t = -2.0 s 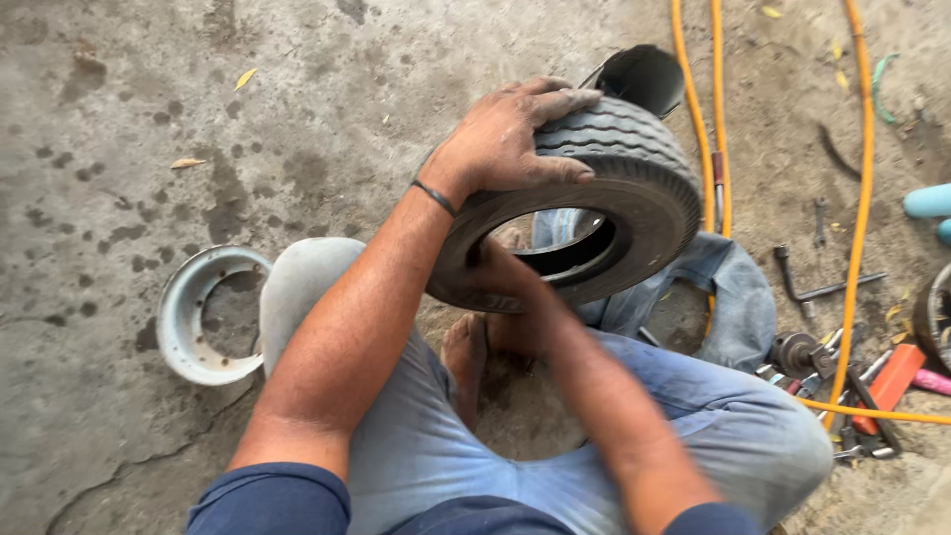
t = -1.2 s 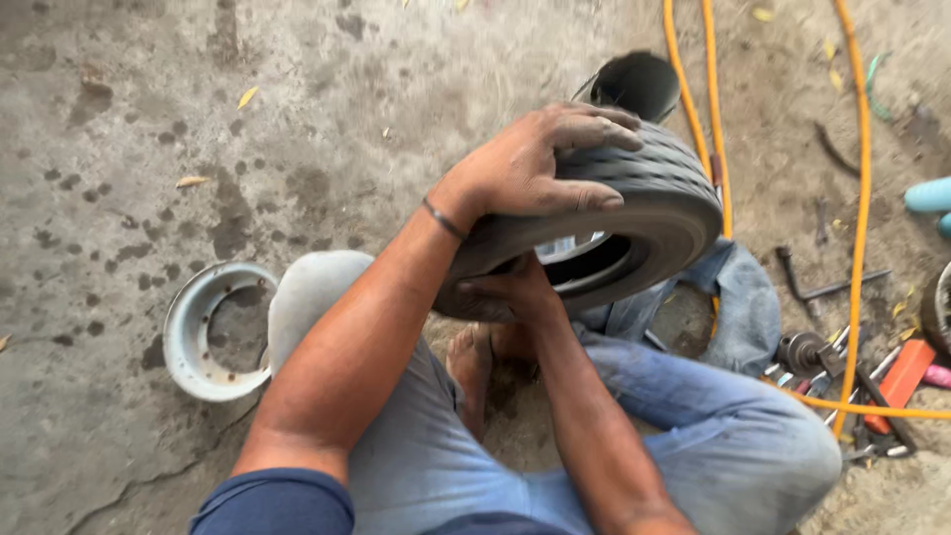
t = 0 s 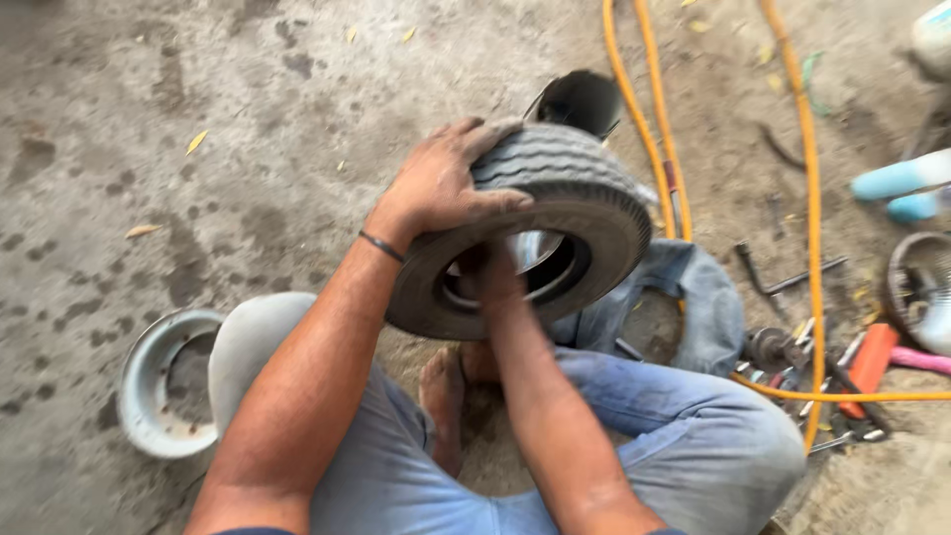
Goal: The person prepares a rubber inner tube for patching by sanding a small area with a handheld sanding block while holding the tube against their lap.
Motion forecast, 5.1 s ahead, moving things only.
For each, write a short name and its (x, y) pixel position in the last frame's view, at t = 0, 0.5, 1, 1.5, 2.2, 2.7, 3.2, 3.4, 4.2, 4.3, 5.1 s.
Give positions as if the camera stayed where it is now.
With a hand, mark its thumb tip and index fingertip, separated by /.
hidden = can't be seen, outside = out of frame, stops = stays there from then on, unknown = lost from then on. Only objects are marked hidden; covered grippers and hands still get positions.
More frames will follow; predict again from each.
small black treaded tire: (528, 226) (537, 226) (526, 216) (530, 226) (510, 239) (520, 222) (523, 229) (528, 225) (532, 228) (530, 223) (550, 222)
left hand: (528, 208)/(517, 117) (527, 209)/(531, 122) (521, 206)/(523, 121) (527, 205)/(529, 132) (537, 212)/(530, 132) (512, 211)/(512, 132) (536, 207)/(533, 129) (532, 207)/(527, 129) (533, 213)/(534, 132) (530, 209)/(530, 128) (550, 221)/(582, 160)
right hand: (436, 264)/(445, 233) (449, 298)/(440, 277) (451, 325)/(455, 301) (429, 314)/(427, 269) (460, 277)/(446, 258) (455, 263)/(457, 236) (462, 319)/(454, 293) (437, 288)/(439, 257) (444, 306)/(438, 272) (462, 331)/(456, 307) (448, 297)/(450, 242)

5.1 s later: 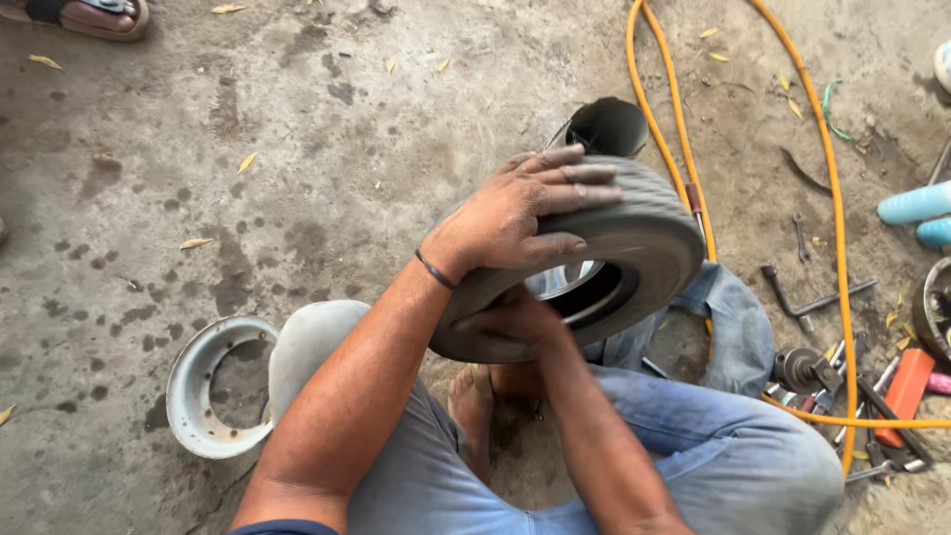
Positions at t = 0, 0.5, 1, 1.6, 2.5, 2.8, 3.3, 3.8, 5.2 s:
small black treaded tire: (576, 256) (567, 258) (573, 266) (556, 241) (541, 235) (545, 237) (547, 239) (545, 265) (513, 235)
left hand: (579, 256)/(611, 200) (577, 243)/(581, 170) (577, 249)/(586, 180) (487, 128)/(541, 150) (558, 214)/(567, 165) (565, 211)/(544, 150) (543, 201)/(515, 192) (411, 188)/(414, 207) unknown
right hand: (473, 325)/(477, 271) (529, 293)/(508, 261) (482, 313)/(487, 270) (495, 347)/(494, 319) (498, 282)/(500, 248) (605, 251)/(553, 217) (547, 332)/(540, 295) (670, 274)/(636, 273) (566, 314)/(628, 242)

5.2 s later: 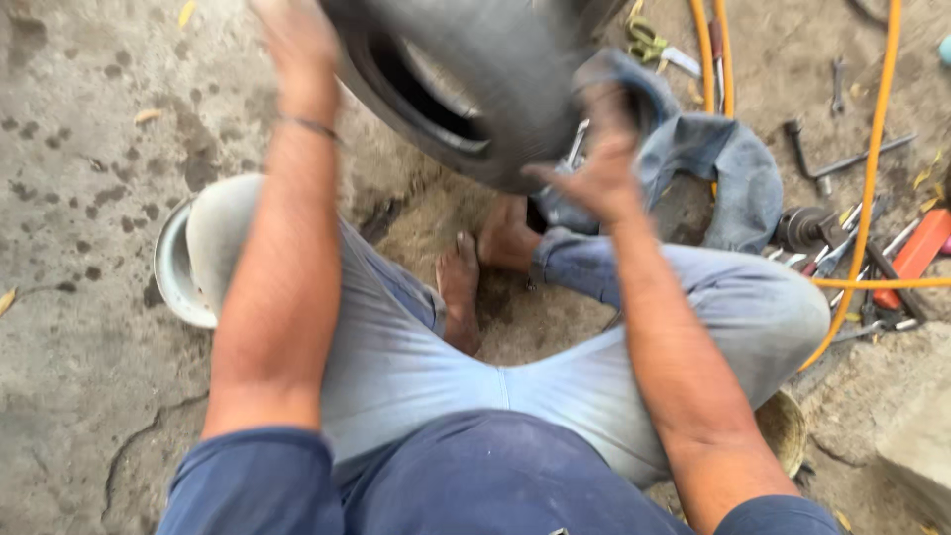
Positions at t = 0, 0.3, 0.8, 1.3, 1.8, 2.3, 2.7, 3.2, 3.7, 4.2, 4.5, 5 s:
small black treaded tire: (453, 74) (408, 45) (399, 76) (387, 97) stops
grey inner tube with blue stripe: (632, 97) (632, 97) (632, 97) (632, 97) (632, 97) (560, 141) (524, 196) (458, 67) (450, 54) outside (471, 106) (572, 125)
orange air hose: (886, 89) (886, 89) (886, 89) (627, 49) (547, 95) (499, 132) (439, 183) (462, 192) (431, 182) (649, 107) (678, 105) outside
right hand: (533, 174)/(609, 79) (466, 197)/(537, 96) (491, 185)/(506, 138) (599, 86)/(651, 44) (557, 159)/(567, 149) (556, 213)/(564, 188) (527, 250)/(514, 231) (533, 277)/(509, 269) (526, 263)/(514, 250) (869, 178)/(840, 170) (932, 181)/(881, 164) (578, 163)/(574, 140)

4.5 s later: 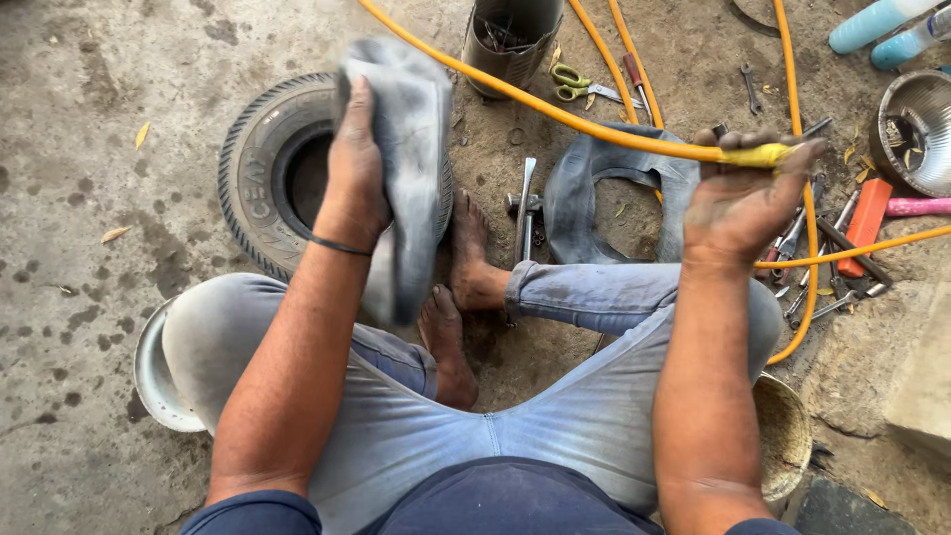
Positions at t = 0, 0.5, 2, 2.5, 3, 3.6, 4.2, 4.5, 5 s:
grey inner tube with blue stripe: (401, 171) (503, 169) (507, 146) (521, 164) (575, 140) (591, 136) (599, 137) (599, 139) (618, 147)
orange air hose: (594, 129) (361, 51) (439, 162) (371, 70) (371, 74) (444, 181) stops
left hand: (357, 78)/(396, 77) (470, 131)/(496, 157) (509, 166)/(506, 152) (538, 205)/(507, 105) (547, 205)/(515, 109) (563, 212)/(522, 113) (586, 235)/(544, 131) (583, 239)/(536, 131) (586, 247)/(534, 131)
right hand: (817, 154)/(774, 147) (513, 199)/(506, 180) (544, 178)/(518, 165) (547, 175)/(528, 161) (548, 176)/(520, 162) (567, 170)/(531, 162) (598, 172)/(548, 153) (596, 169)/(550, 151) (601, 167)/(557, 150)

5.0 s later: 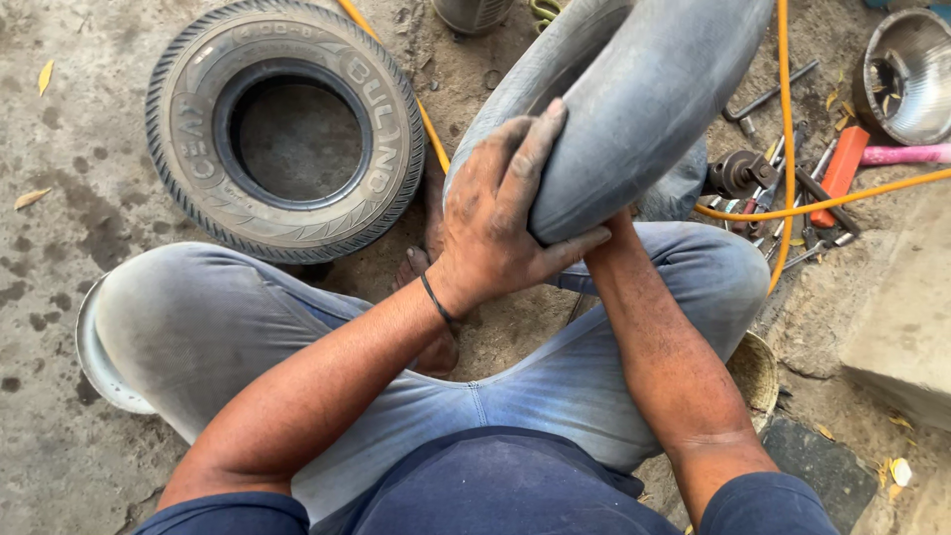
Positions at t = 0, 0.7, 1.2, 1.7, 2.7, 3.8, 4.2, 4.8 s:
grey inner tube with blue stripe: (624, 101) (633, 93) (624, 101) (624, 92) (450, 78) (276, 202) (237, 217) (369, 179)
orange air hose: (434, 137) (432, 140) (430, 150) (431, 129) (600, 215) stops
left hand: (602, 235)/(550, 103) (603, 263)/(560, 148) (599, 262)/(537, 137) (572, 212)/(513, 80) (329, 23)/(434, 1) (261, 133)/(355, 97) (207, 155)/(304, 115) (328, 126)/(385, 123)
right hand: (612, 131)/(561, 109) (620, 148)/(571, 131) (613, 145)/(567, 131) (608, 121)/(584, 116) (480, 247)/(572, 110) (486, 274)/(559, 148) (465, 245)/(535, 112) (562, 218)/(601, 177)

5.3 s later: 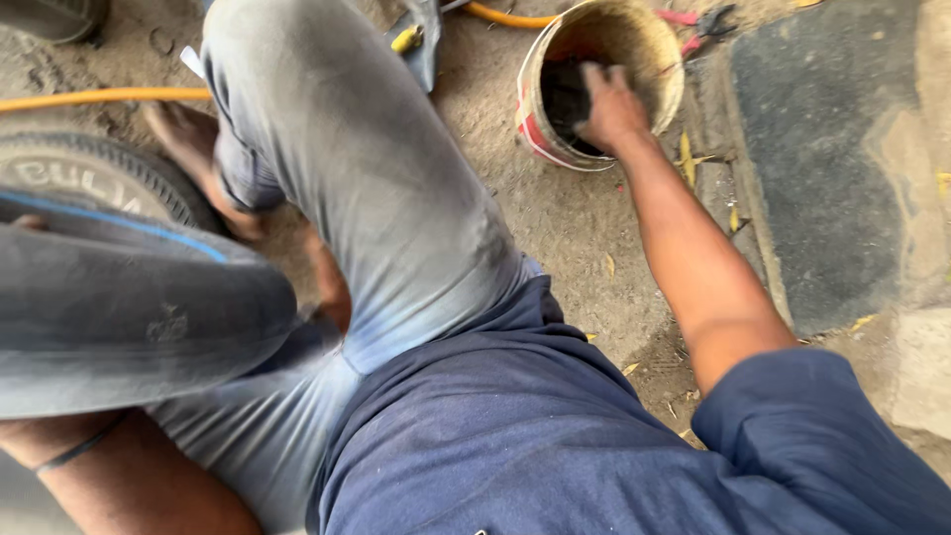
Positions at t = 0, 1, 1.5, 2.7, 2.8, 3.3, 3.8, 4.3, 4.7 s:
grey inner tube with blue stripe: (126, 305) (177, 263) (187, 254) (208, 203) (214, 219) (188, 228) stops
dirty dark rag: (568, 101) (605, 231) (621, 271) hidden hidden hidden hidden hidden hidden
wooden sanding block: hidden hidden hidden (689, 68) (697, 65) (503, 143) (331, 263) (392, 222) (343, 350)
reddish sandpaper piece: hidden (625, 117) hidden hidden hidden (461, 93) (334, 269) (396, 270) (331, 222)
left hand: outside/(3, 248) (12, 356)/(81, 236) (77, 360)/(137, 262) (176, 265)/(167, 209) (165, 258)/(169, 209) (303, 301)/(265, 280) (314, 286)/(323, 279) (366, 310)/(360, 306) (321, 262)/(278, 226)
right hand: (584, 124)/(596, 75) (582, 354)/(580, 346) (614, 116)/(648, 115) (663, 82)/(708, 41) (677, 76)/(719, 36) (532, 130)/(504, 76) (327, 260)/(319, 235) (380, 255)/(362, 222) (321, 304)/(333, 320)

